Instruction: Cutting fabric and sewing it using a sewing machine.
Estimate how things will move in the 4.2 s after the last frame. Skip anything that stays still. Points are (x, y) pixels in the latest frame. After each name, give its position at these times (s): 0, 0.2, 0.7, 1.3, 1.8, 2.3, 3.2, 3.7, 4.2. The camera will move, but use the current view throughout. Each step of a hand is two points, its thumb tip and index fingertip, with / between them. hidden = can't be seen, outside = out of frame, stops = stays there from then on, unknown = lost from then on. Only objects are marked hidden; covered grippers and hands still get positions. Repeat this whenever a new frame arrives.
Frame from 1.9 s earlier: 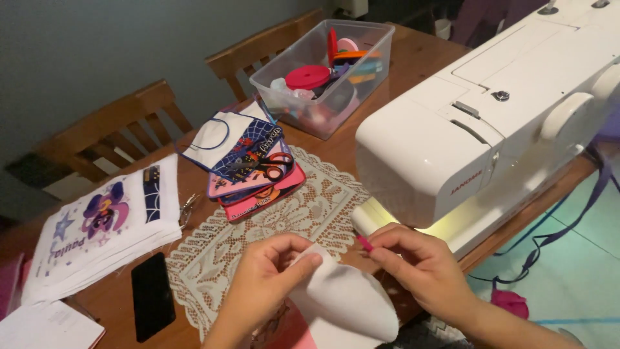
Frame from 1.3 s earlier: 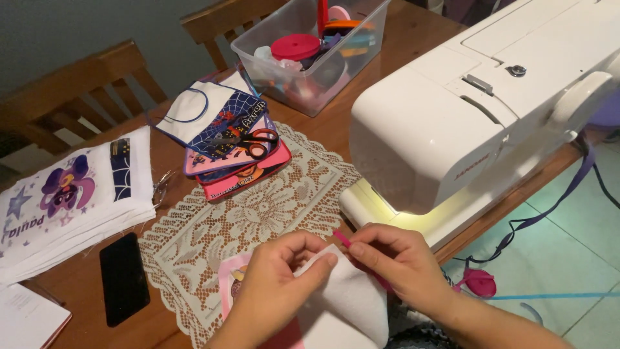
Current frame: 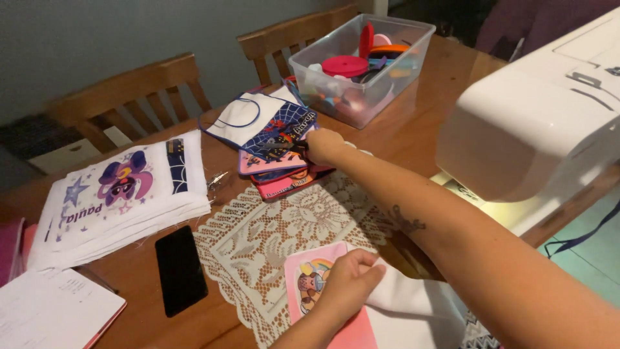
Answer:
white and pink cartoon-print fabric: (373, 308) (375, 309) (379, 324) (396, 311) (399, 311) (397, 311) (396, 316) stops
black and red scissors: (294, 147) (294, 147) (389, 242) (429, 288) (425, 288) (427, 287) (422, 292) (422, 292) (432, 285)
left hand: (384, 266)/(381, 269) (382, 265)/(379, 267) (374, 274)/(373, 265) (388, 280)/(389, 276) (382, 282)/(387, 276) (379, 287)/(383, 284) (381, 297)/(382, 288) (383, 297)/(381, 293) (380, 293)/(380, 288)
right hand: (307, 150)/(313, 147) (305, 162)/(312, 142) (395, 289)/(404, 260) (443, 328)/(457, 298) (441, 322)/(461, 301) (443, 317)/(459, 298) (436, 325)/(452, 301) (439, 322)/(456, 302) (447, 332)/(461, 312)

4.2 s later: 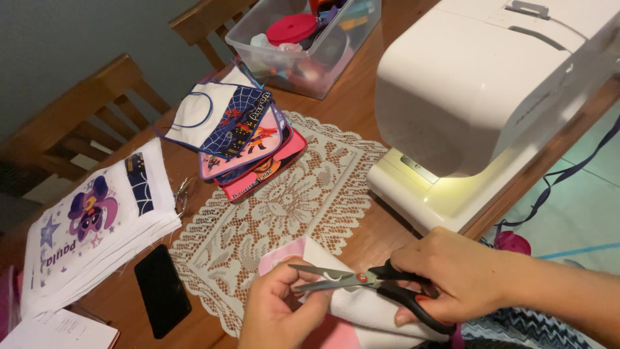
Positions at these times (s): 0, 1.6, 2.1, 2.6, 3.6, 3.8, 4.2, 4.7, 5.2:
white and pink cartoon-print fabric: (349, 310) (341, 289) (351, 291) (347, 282) (348, 296) (349, 296) (349, 299) (347, 295) (346, 295)
magenta ribbon with roll: (457, 336) (457, 336) (430, 315) (403, 294) (337, 260) (336, 262) (340, 260) (332, 252) (331, 250)
black and red scissors: (372, 280) (295, 183) stops
left hand: (333, 288)/(331, 283) (354, 287)/(353, 290) (344, 281)/(345, 287) (338, 269)/(340, 266) (342, 269)/(339, 270) (341, 268)/(337, 264) (344, 268)/(343, 265) (342, 262)/(344, 264) (341, 259)/(339, 261)

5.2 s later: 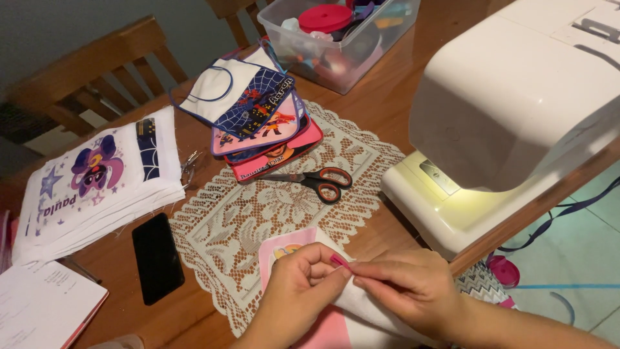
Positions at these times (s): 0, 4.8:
magenta ribbon with roll: (341, 262) (580, 206)
right hand: (360, 281)/(350, 267) (493, 209)/(500, 230)

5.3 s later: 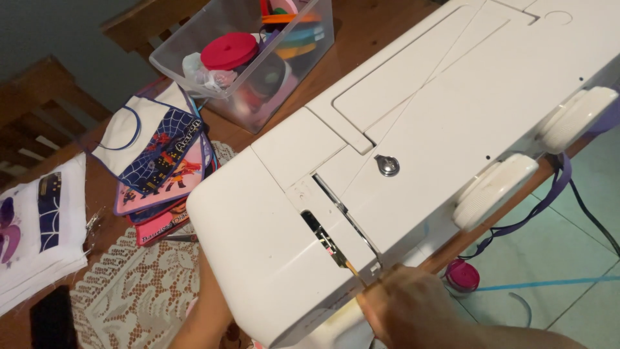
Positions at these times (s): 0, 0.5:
magenta ribbon with roll: (461, 277) (381, 330)

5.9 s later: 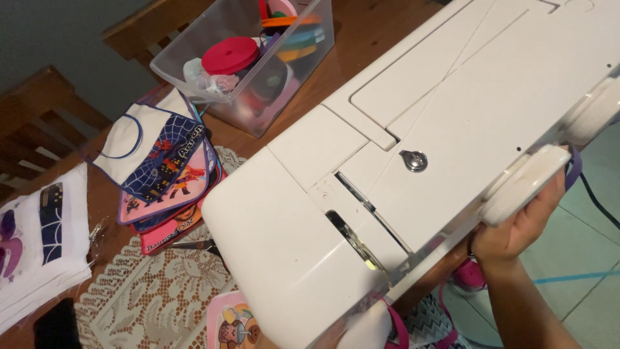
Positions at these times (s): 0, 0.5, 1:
magenta ribbon with roll: hidden (394, 325) (380, 289)
right hand: (514, 196)/(556, 160) (397, 299)/(411, 289) (390, 304)/(379, 278)

